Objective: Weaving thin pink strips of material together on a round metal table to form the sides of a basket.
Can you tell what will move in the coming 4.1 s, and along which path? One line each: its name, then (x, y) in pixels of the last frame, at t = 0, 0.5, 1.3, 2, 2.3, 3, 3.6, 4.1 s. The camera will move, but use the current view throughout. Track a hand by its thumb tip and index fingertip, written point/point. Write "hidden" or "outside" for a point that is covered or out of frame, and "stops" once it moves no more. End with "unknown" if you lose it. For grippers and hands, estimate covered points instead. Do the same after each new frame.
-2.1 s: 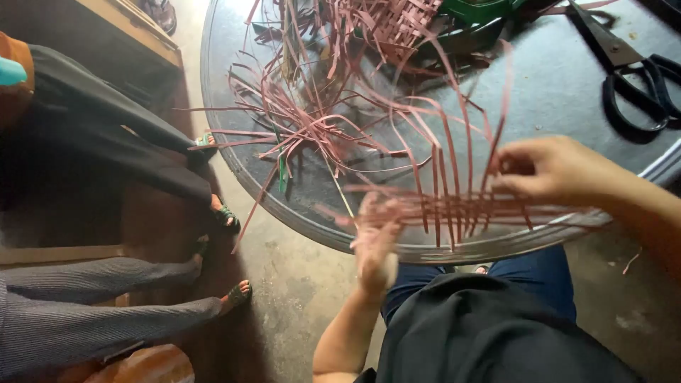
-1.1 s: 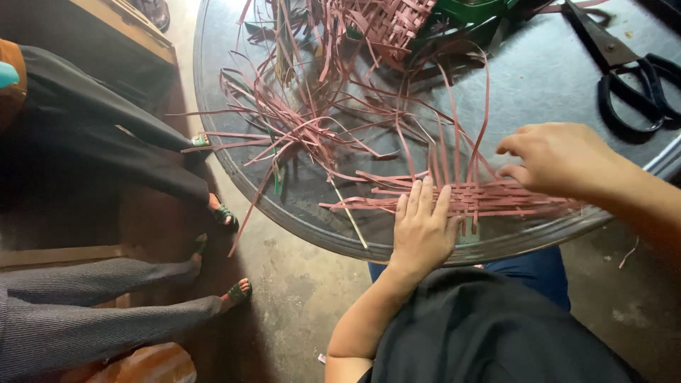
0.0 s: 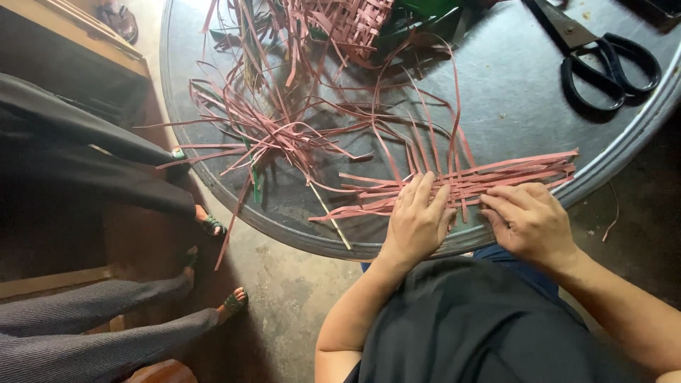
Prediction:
left hand: (452, 209)/(448, 184) (452, 207)/(452, 191) (455, 204)/(451, 193) (454, 205)/(449, 193) (457, 206)/(457, 183) (462, 206)/(486, 175) (462, 199)/(484, 165) (451, 206)/(498, 180)
right hand: (484, 208)/(482, 196) (492, 199)/(487, 178) (472, 161)/(467, 134) (489, 174)/(496, 171) (501, 217)/(502, 205) (495, 209)/(495, 205) (502, 209)/(496, 207) (496, 212)/(487, 209)

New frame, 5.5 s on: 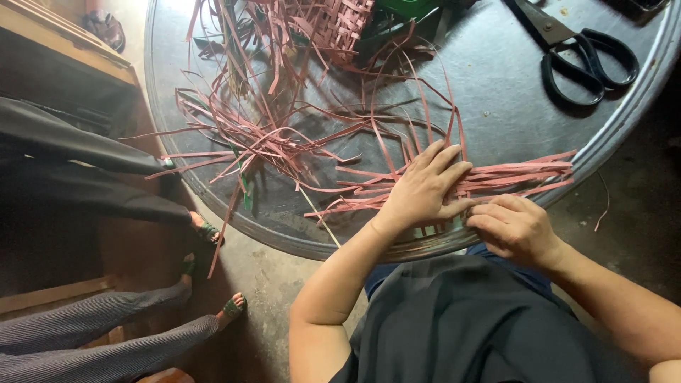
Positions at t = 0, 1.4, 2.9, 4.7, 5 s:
woven pink strip panel: (447, 187) (443, 187) (425, 191) (430, 193) (436, 192)
left hand: (472, 202)/(469, 167) (453, 191)/(456, 152) (456, 201)/(456, 177) (452, 210)/(453, 181) (452, 209)/(455, 181)
right hand: (481, 219)/(471, 222) (470, 211)/(465, 162) (334, 167)/(334, 164) (475, 94)/(473, 89) (481, 150)/(479, 146)

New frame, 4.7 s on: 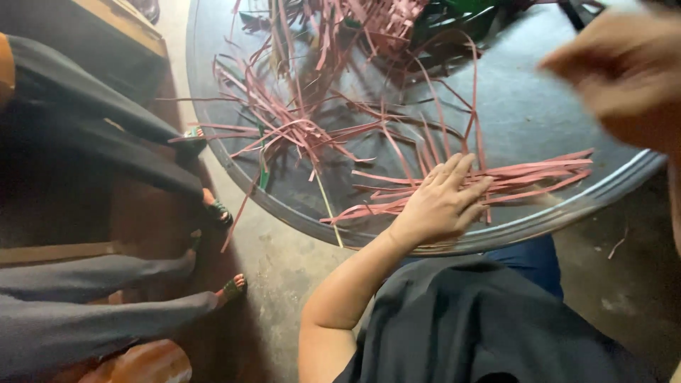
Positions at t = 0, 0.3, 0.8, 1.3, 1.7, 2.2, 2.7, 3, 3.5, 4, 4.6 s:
long thin pink strip: hidden (619, 152) (615, 145) (613, 141) (606, 135) (600, 131) (600, 128) (608, 135) (607, 141) (599, 139) (597, 137)
left hand: (484, 209)/(489, 180) (485, 208)/(493, 180) (489, 207)/(497, 177) (488, 208)/(496, 179) (489, 210)/(496, 180) (489, 209)/(496, 180) (490, 208)/(495, 180) (489, 208)/(495, 180) (447, 187)/(464, 166) (460, 177)/(442, 160) (435, 168)/(441, 160)
right hand: (536, 89)/(534, 84) (525, 151)/(522, 149) (512, 154)/(503, 157) (511, 154)/(495, 161) (517, 156)/(496, 162) (528, 159)/(496, 162) (519, 158)/(495, 163) (503, 154)/(493, 160) (492, 158)/(490, 155) (498, 157)/(487, 156) (504, 158)/(485, 155)

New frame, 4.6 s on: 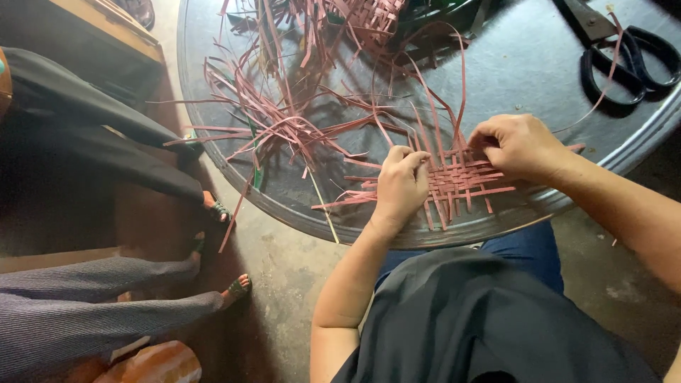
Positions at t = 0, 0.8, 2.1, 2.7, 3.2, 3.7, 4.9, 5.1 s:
long thin pink strip: (577, 123) (584, 131) (631, 101) (598, 118) (600, 114) (598, 108) (593, 129) (592, 129)
left hand: (421, 163)/(427, 156) (427, 167)/(440, 148) (428, 168)/(433, 153) (441, 169)/(435, 158) (441, 170)/(435, 159) (439, 169)/(444, 162) (443, 145)/(448, 141) (461, 141)/(457, 135)
right hand: (488, 149)/(471, 147) (482, 150)/(473, 151) (527, 126)/(517, 126) (494, 147)/(492, 146) (497, 143)/(494, 144) (504, 134)/(495, 137) (494, 145)/(486, 147) (496, 145)/(486, 147)

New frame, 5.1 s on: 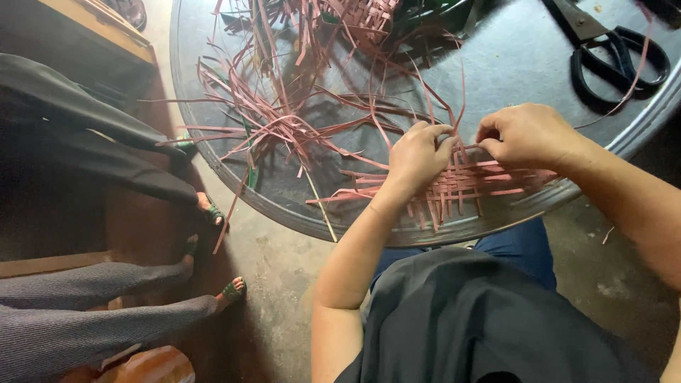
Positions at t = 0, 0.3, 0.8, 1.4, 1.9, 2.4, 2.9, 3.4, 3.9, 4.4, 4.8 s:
woven pink strip panel: (446, 183) (443, 184) (440, 184) (440, 184) (440, 184) (440, 185) (436, 188) (435, 189) (433, 188) (430, 188) (427, 189)
long thin pink strip: (583, 126) (580, 127) (579, 129) (567, 127) (571, 140) (564, 140) (532, 119) (519, 125) (511, 120) (501, 111) (511, 118)
left hand: (455, 138)/(451, 132) (451, 137)/(450, 135) (442, 138)/(437, 147) (442, 144)/(437, 149) (429, 138)/(439, 129) (419, 152)/(421, 140) (424, 157)/(420, 159) (419, 158)/(417, 156) (416, 144)/(415, 141) (428, 133)/(418, 137) (416, 149)/(416, 149)
right hand: (490, 142)/(479, 144) (489, 144)/(479, 146) (486, 143)/(477, 151) (473, 146)/(462, 151) (473, 147)/(455, 142) (472, 150)/(459, 138) (469, 146)/(458, 141) (436, 156)/(438, 154) stops

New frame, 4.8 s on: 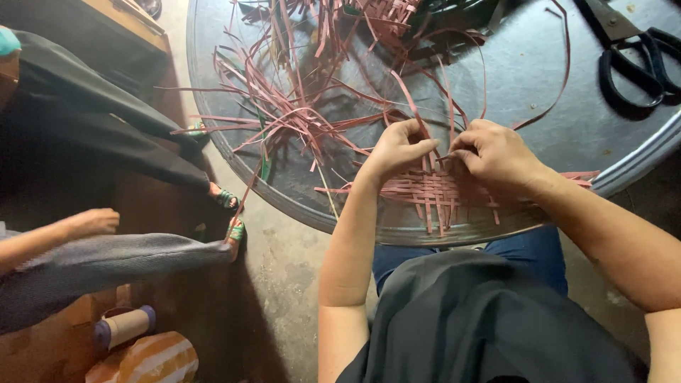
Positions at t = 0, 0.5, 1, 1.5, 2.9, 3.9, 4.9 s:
left hand: (435, 147)/(434, 146) (429, 151)/(431, 148) (430, 157)/(432, 151) (433, 160)/(430, 157) (433, 144)/(421, 151) (428, 154)/(426, 153) (423, 166)/(421, 164)
right hand: (455, 153)/(454, 152) (454, 149)/(455, 150) (452, 152)/(452, 151) (452, 153)/(450, 151) (441, 154)/(450, 155) stops

